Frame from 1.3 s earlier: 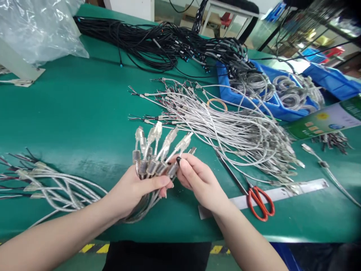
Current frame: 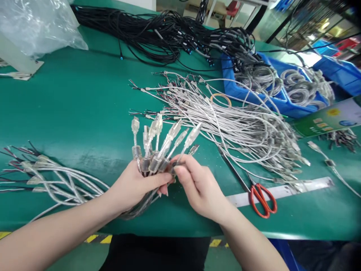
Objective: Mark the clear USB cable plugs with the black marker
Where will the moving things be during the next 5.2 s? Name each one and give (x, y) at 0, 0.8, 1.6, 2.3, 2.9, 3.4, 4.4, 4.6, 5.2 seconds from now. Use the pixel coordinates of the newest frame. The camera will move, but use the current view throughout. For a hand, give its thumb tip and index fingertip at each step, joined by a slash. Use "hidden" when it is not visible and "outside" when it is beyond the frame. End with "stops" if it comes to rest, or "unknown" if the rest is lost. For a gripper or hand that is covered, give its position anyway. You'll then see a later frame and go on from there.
single silver USB cable with clear plug: (178, 162) (177, 159) (179, 164) (179, 164) (180, 166) (176, 165) (177, 171) stops
black-handled cutters: hidden (183, 160) (190, 161) (195, 162) (184, 161) (187, 166) (192, 172) (191, 171) (196, 171)
left hand: (175, 176)/(171, 180) (174, 173)/(168, 172) (176, 177)/(172, 177) (175, 176)/(171, 176) (174, 177)/(170, 175) (174, 176)/(177, 162) (171, 182)/(178, 165) (172, 182)/(178, 168) (173, 181)/(171, 177)
right hand: (177, 167)/(174, 170) (183, 162)/(171, 153) (183, 159)/(178, 169) (194, 151)/(174, 151) (187, 163)/(175, 169) (176, 173)/(167, 162) (182, 179)/(167, 166) (182, 176)/(168, 166) (185, 178)/(175, 162)

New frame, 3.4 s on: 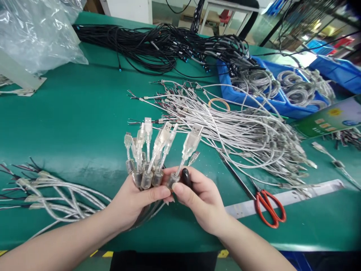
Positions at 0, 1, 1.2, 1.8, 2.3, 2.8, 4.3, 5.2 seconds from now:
bundle of silver USB cables with clear plugs: (145, 175) (147, 180) (146, 180) (146, 178) (147, 181) (148, 181) (144, 177) (146, 177)
single silver USB cable with clear plug: (175, 177) (175, 184) (175, 184) (177, 184) (178, 187) (178, 188) (175, 181) (174, 176)
black-handled cutters: (186, 178) (190, 183) (190, 182) (192, 183) (193, 182) (194, 180) (189, 184) (189, 180)
left hand: (173, 188)/(176, 174) (170, 196)/(177, 176) (171, 196)/(176, 181) (172, 195)/(170, 189) (173, 198)/(173, 192) (174, 198)/(173, 194) (172, 190)/(169, 180) (175, 192)/(172, 183)
right hand: (175, 186)/(166, 174) (180, 193)/(165, 179) (181, 190)/(166, 178) (184, 191)/(173, 175) (186, 188)/(171, 180) (185, 186)/(172, 179) (172, 193)/(172, 182) (174, 186)/(176, 181)

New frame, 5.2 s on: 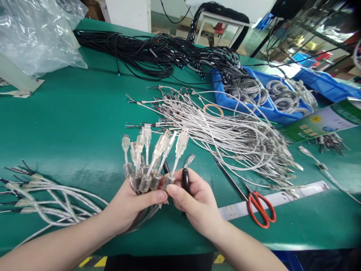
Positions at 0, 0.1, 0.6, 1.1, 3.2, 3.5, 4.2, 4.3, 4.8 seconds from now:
bundle of silver USB cables with clear plugs: (143, 179) (142, 179) (143, 177) (142, 159) (133, 146) stops
single silver USB cable with clear plug: (170, 178) (170, 178) (170, 175) (181, 178) hidden (134, 163) (137, 173) stops
black-handled cutters: (184, 182) (184, 182) (203, 165) stops
roll of yellow masking tape: (213, 111) (213, 111) (213, 111) (213, 111) hidden (188, 142) (160, 158) (160, 160) (178, 162)
left hand: (170, 193)/(168, 184) (170, 193)/(167, 183) (167, 186)/(162, 179) (161, 175)/(155, 174) unknown
right hand: (170, 186)/(172, 182) (169, 186)/(171, 183) (177, 177)/(171, 165) (185, 169)/(178, 176) unknown

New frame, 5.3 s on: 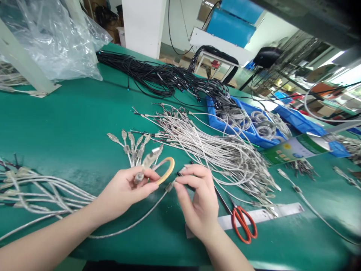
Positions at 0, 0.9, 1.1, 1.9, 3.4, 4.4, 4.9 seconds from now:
single silver USB cable with clear plug: (140, 175) (139, 181) (140, 183) (143, 181) (141, 177) (142, 179) (145, 192)
roll of yellow masking tape: (162, 172) (155, 164) (152, 164) (163, 181) (156, 170) (157, 174) (165, 179)
left hand: (157, 184)/(157, 182) (152, 182)/(154, 181) (151, 182)/(154, 180) (157, 190)/(154, 191) (158, 187)/(156, 181) (160, 190)/(155, 184) (158, 201)/(158, 195)
right hand: (178, 183)/(177, 180) (167, 192)/(168, 193) (165, 189)/(169, 186) (165, 193)/(157, 195) (167, 192)/(175, 173) (167, 189)/(174, 173) (172, 201)/(181, 186)

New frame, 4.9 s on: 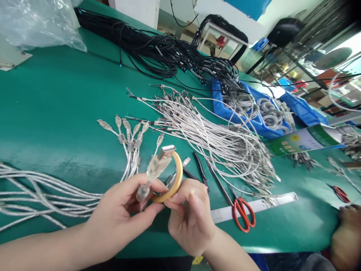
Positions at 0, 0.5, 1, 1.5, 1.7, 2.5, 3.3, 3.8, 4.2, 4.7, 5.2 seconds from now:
single silver USB cable with clear plug: (144, 190) (148, 189) (149, 183) (151, 186) (152, 188) (160, 194) (161, 198) (154, 185) (154, 183) (151, 179) (151, 167)
roll of yellow masking tape: (168, 178) (171, 177) (163, 170) (157, 176) (158, 178) (160, 199) (156, 202) (152, 193) (152, 191) (151, 188) (162, 182)
left hand: (160, 201)/(160, 194) (160, 195)/(164, 190) (165, 189)/(166, 184) (168, 198)/(165, 195) (170, 201)/(167, 198) (176, 218)/(163, 207) (176, 222)/(161, 208) (172, 204)/(162, 195) (173, 206)/(161, 193) (171, 200)/(160, 191) (158, 172)/(164, 176)
right hand: (177, 203)/(194, 195) (180, 206)/(193, 181) (182, 191)/(195, 167) (175, 196)/(191, 176) (176, 195)/(191, 178) (170, 195)/(188, 172) (172, 191)/(184, 184) (173, 194)/(182, 171) (171, 192)/(178, 170) (172, 191)/(177, 161) (181, 180)/(189, 154)

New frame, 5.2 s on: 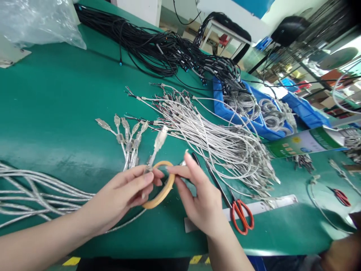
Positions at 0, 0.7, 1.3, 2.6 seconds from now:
single silver USB cable with clear plug: (149, 169) (156, 174) (159, 176) (164, 183)
roll of yellow masking tape: (159, 184) (194, 164) stops
left hand: (155, 174)/(162, 177) (157, 179)/(168, 173) (156, 178)/(159, 175) (160, 190)/(163, 185)
right hand: (179, 182)/(187, 156) (187, 175)/(187, 175) (183, 181)/(187, 181) (168, 193)/(173, 187)

